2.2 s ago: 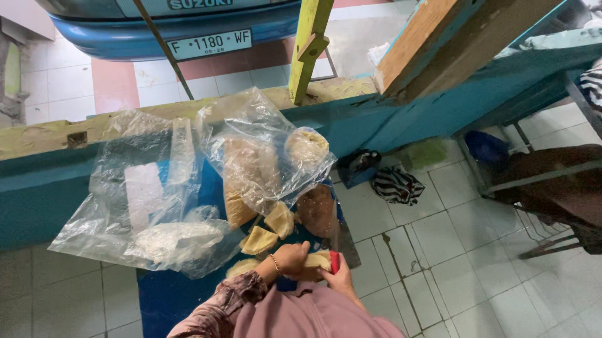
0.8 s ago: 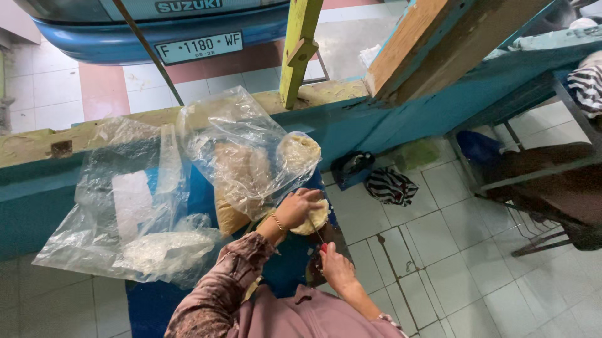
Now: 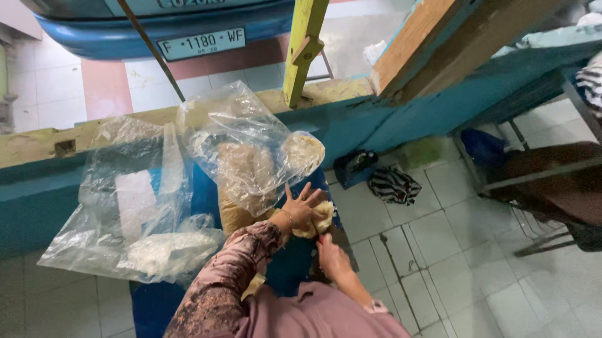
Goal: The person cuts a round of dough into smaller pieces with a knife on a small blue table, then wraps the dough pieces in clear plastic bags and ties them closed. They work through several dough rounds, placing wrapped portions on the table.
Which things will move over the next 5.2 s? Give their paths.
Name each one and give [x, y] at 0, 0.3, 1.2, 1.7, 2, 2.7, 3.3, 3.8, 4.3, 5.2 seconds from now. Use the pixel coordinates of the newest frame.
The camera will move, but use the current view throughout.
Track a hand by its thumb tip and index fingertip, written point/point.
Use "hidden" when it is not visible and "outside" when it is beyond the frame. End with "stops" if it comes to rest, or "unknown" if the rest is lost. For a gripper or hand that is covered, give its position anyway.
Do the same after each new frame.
red-handled knife: [317, 232] [317, 229] [353, 257] [343, 239] [351, 247] [340, 254] [332, 250] stops
pale dough portion: [318, 219] [319, 215] [319, 215] [315, 213] [317, 213] [317, 214] [319, 214] [319, 211] [335, 224] [310, 214]
folded dough wedge: hidden hidden hidden hidden hidden hidden hidden hidden [307, 236] [291, 267]
small crumpled whitish plastic bag: [171, 252] [171, 252] [171, 252] [171, 252] [171, 252] [171, 252] [171, 252] [171, 252] [171, 252] [199, 249]
left hand: [313, 231]/[329, 217] [314, 226]/[331, 216] [308, 218]/[320, 204] [316, 195]/[308, 175] [320, 218]/[308, 184] [321, 215]/[311, 191] [319, 222]/[307, 205] [320, 222]/[314, 200] [319, 228]/[312, 218] [179, 232]/[161, 224]
right hand: [317, 239]/[326, 239] [316, 240]/[326, 240] [358, 272]/[369, 264] [338, 248]/[355, 230] [354, 252]/[363, 239] [349, 250]/[346, 241] [324, 207]/[334, 195] [312, 208]/[322, 191] [345, 214]/[338, 202] [320, 198]/[331, 186]

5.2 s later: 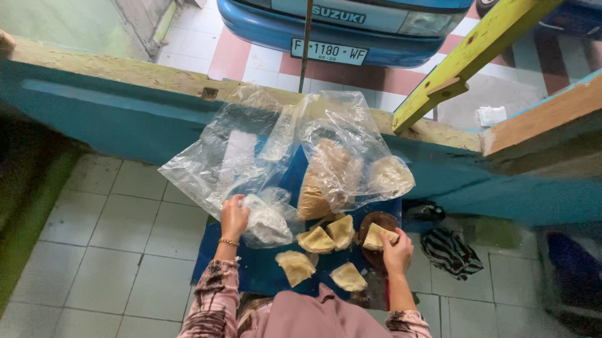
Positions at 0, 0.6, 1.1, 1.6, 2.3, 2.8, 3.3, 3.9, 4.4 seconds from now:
small crumpled whitish plastic bag: [263, 222] [274, 227] [294, 226] [302, 224] [314, 218] [313, 234] [319, 265] [337, 219] [343, 217]
left hand: [252, 199]/[242, 187] [266, 205]/[262, 208] [295, 204]/[291, 206] [290, 197]/[283, 202] [306, 216]/[304, 201] [287, 207]/[292, 210] [299, 206]/[298, 215] [334, 242]/[324, 220] [355, 270]/[347, 269]
right hand: [383, 228]/[399, 223] [295, 217]/[297, 213] [312, 236]/[317, 202] [318, 231]/[306, 207] [333, 225]/[328, 213] [348, 229]/[348, 226] [326, 272]/[315, 252] [351, 219]/[346, 204] [329, 208]/[331, 193]

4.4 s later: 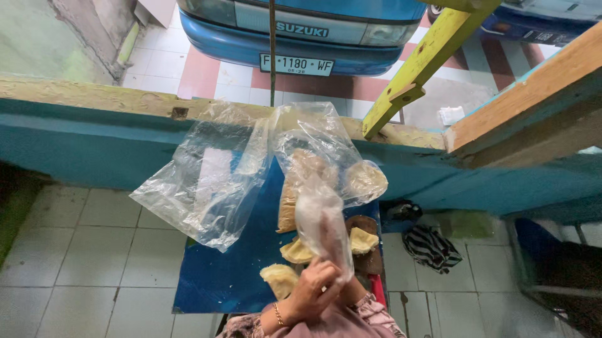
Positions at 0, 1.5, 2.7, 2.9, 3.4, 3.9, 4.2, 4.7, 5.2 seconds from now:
folded dough wedge: [297, 251] [297, 251] [297, 251] [290, 255] [293, 259] [295, 254] [293, 257] [297, 261] [258, 249]
small crumpled whitish plastic bag: [323, 225] [431, 193] hidden hidden hidden hidden hidden hidden hidden
large clear plastic bag: [207, 177] [213, 182] [224, 200] [214, 197] [216, 193] [216, 194] [215, 194] [216, 195] [226, 202]
left hand: [339, 278]/[331, 278] [245, 198]/[248, 184] [259, 243]/[271, 230] [247, 231]/[249, 227] [238, 229]/[241, 217] [239, 229]/[242, 219] [242, 228]/[245, 219] [242, 228]/[244, 219] [246, 241]/[251, 226]
right hand: [309, 218]/[310, 202] [327, 230]/[332, 214] [302, 249]/[295, 235] [300, 260]/[296, 243] [301, 269]/[290, 242] [309, 270]/[298, 246] [304, 265]/[290, 241] [309, 270]/[296, 251] [258, 246]/[253, 237]

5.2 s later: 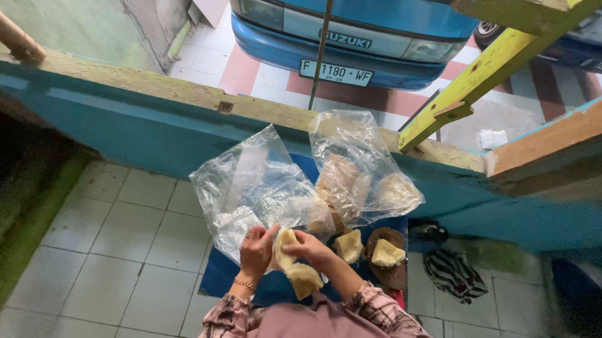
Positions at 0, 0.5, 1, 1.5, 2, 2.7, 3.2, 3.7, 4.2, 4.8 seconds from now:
folded dough wedge: [286, 246] [270, 194] [271, 190] [273, 184] stops
folded dough wedge: [304, 280] [304, 280] [304, 280] [305, 280] [297, 273] [291, 237] [264, 203] stops
large clear plastic bag: [259, 197] [252, 227] [248, 223] [246, 218] [248, 218] [253, 219] [255, 224] [257, 223] [253, 220] [250, 218]
left hand: [271, 237]/[278, 224] [296, 275]/[308, 266] [290, 251]/[300, 243] [268, 215]/[273, 208] [270, 221]/[275, 215] [305, 253]/[311, 242] [303, 265]/[309, 251] [290, 256]/[294, 246] stops
right hand: [282, 244]/[278, 235] [250, 195]/[251, 187] [252, 206]/[251, 202] [322, 277]/[324, 271] [290, 287]/[302, 266] [278, 256]/[277, 244] [263, 217]/[265, 210] [327, 288]/[323, 290] [336, 237]/[350, 225] [329, 256]/[345, 235]

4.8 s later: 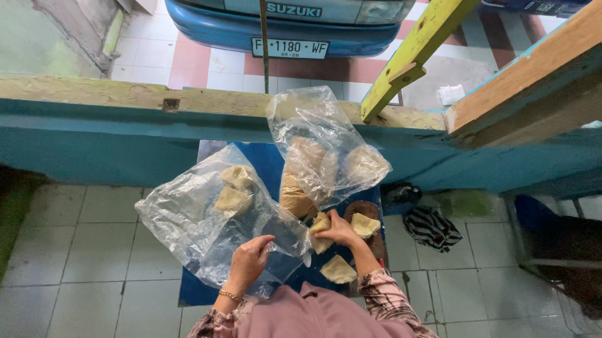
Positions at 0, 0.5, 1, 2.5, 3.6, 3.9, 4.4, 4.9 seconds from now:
folded dough wedge: [237, 176] [237, 176] [237, 176] [249, 182] [247, 179] [248, 180] [245, 177] [237, 185]
folded dough wedge: [321, 233] [298, 269] [257, 204] [241, 222] [239, 225] [238, 218] [242, 208] [228, 216]
left hand: [270, 244]/[272, 237] [275, 238]/[279, 227] [272, 264]/[278, 249] [232, 198]/[206, 201] [242, 240]/[198, 223] [253, 235]/[228, 213] [222, 221]/[230, 218] [236, 222]/[246, 213]
right hand: [310, 236]/[322, 213] [306, 261]/[296, 256] [258, 196]/[258, 186] [248, 190]/[261, 189] [246, 232]/[261, 213] [239, 231]/[242, 226] [251, 209]/[242, 218] [237, 226]/[233, 229]

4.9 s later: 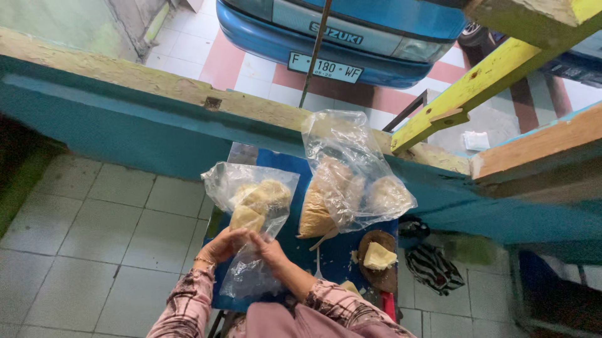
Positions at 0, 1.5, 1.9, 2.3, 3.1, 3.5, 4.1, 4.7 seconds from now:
folded dough wedge: [273, 193] [277, 210] stops
folded dough wedge: [250, 197] [239, 218] stops
folded dough wedge: [247, 220] [222, 240] stops
large clear plastic bag: [252, 211] [242, 218] stops
clear plastic bag: [354, 171] [347, 170] [313, 192] [297, 224] [308, 225] [293, 200] [281, 165] [273, 174]
left hand: [252, 227]/[261, 219] [234, 233]/[205, 211] [280, 193]/[282, 187] [248, 214]/[254, 201] [288, 196]/[290, 191] [271, 182]/[270, 171] [279, 178]/[278, 167] [273, 195]/[281, 171]
right hand: [249, 230]/[244, 232] [362, 199]/[363, 189] [323, 217]/[324, 208] [347, 236]/[336, 226] [319, 214]/[318, 207] [305, 219]/[306, 187] [282, 168]/[289, 152] [281, 172]/[294, 144]

